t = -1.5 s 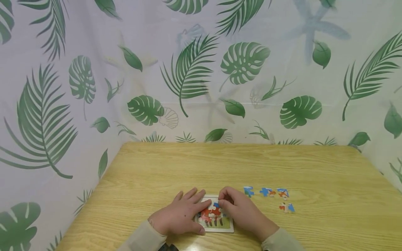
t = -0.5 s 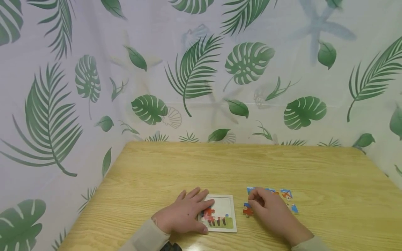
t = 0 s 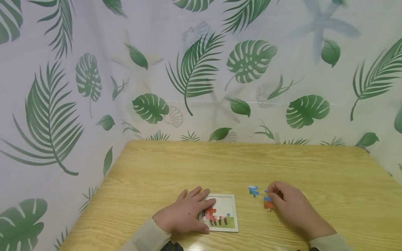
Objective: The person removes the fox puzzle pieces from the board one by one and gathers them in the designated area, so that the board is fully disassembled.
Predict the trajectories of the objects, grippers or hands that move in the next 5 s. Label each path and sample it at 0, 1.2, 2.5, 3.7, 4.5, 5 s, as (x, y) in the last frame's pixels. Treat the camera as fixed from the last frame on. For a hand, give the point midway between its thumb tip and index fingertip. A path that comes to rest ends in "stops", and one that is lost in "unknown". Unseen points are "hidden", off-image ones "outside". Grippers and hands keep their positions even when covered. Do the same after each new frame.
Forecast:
red and dark green puzzle piece: (210, 211) (210, 211) (210, 211) (210, 210) (211, 206) (217, 205)
right hand: (268, 188) (271, 191) (227, 200) (217, 202) (221, 197) (225, 195)

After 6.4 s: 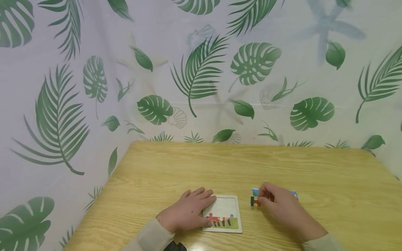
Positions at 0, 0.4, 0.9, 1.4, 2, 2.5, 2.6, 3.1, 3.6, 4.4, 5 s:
red and dark green puzzle piece: (256, 202) (260, 206) (263, 207) (263, 208) hidden hidden hidden hidden hidden (263, 207) (263, 207)
right hand: (259, 192) (264, 196) (266, 197) (266, 197) (256, 197) (249, 199) (247, 199) (240, 206) (239, 207) (237, 213) (235, 213)

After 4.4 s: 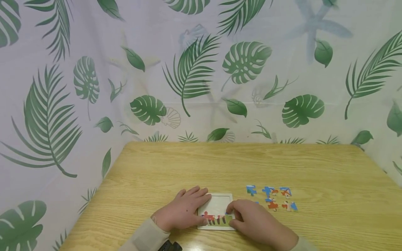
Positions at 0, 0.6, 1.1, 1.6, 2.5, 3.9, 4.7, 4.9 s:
green grass corner puzzle piece: (227, 220) (228, 221) (228, 219) (228, 221) (229, 219) (264, 209) (232, 220) (227, 220)
puzzle piece with dark fox legs: (218, 220) (218, 220) (219, 220) (218, 220) (218, 215) (253, 204) (221, 220) (216, 220)
right hand: (231, 210) (230, 211) (231, 209) (231, 207) (231, 207) (265, 197) (232, 201) (227, 201)

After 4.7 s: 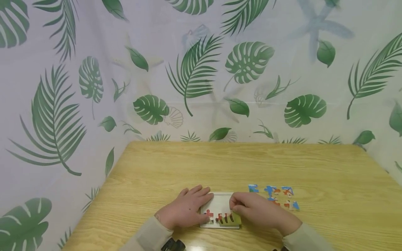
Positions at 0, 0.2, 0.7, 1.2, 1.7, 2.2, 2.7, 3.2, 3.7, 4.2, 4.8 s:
green grass corner puzzle piece: (235, 219) (230, 219) (230, 218) (262, 209) (294, 215) (298, 218) (297, 218) (297, 217) (300, 220) stops
right hand: (235, 200) (230, 200) (231, 201) (260, 193) (289, 200) (293, 202) (293, 203) (292, 202) (286, 200) (256, 199) (229, 202)

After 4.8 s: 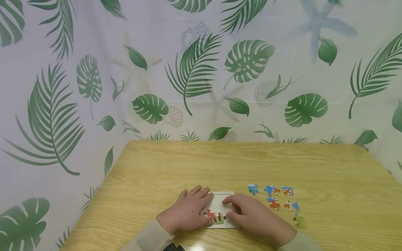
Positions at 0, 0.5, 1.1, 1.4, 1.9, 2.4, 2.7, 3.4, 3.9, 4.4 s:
puzzle piece with dark fox legs: (219, 219) (219, 219) (219, 219) (219, 219) (218, 218) (218, 217) (227, 213) (266, 211) (279, 219) (278, 220)
right hand: (228, 202) (226, 208) (226, 209) (227, 209) (224, 210) (226, 207) (235, 204) (271, 202) (282, 207) (280, 209)

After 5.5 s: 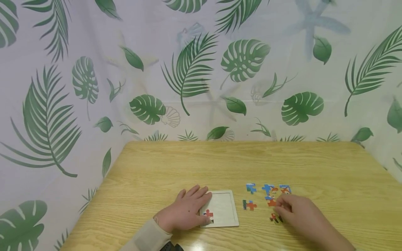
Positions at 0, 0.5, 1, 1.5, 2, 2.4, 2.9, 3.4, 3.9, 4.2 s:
right hand: (274, 203) (259, 203) (241, 203) (228, 200) (221, 198) (219, 200) (214, 206) stops

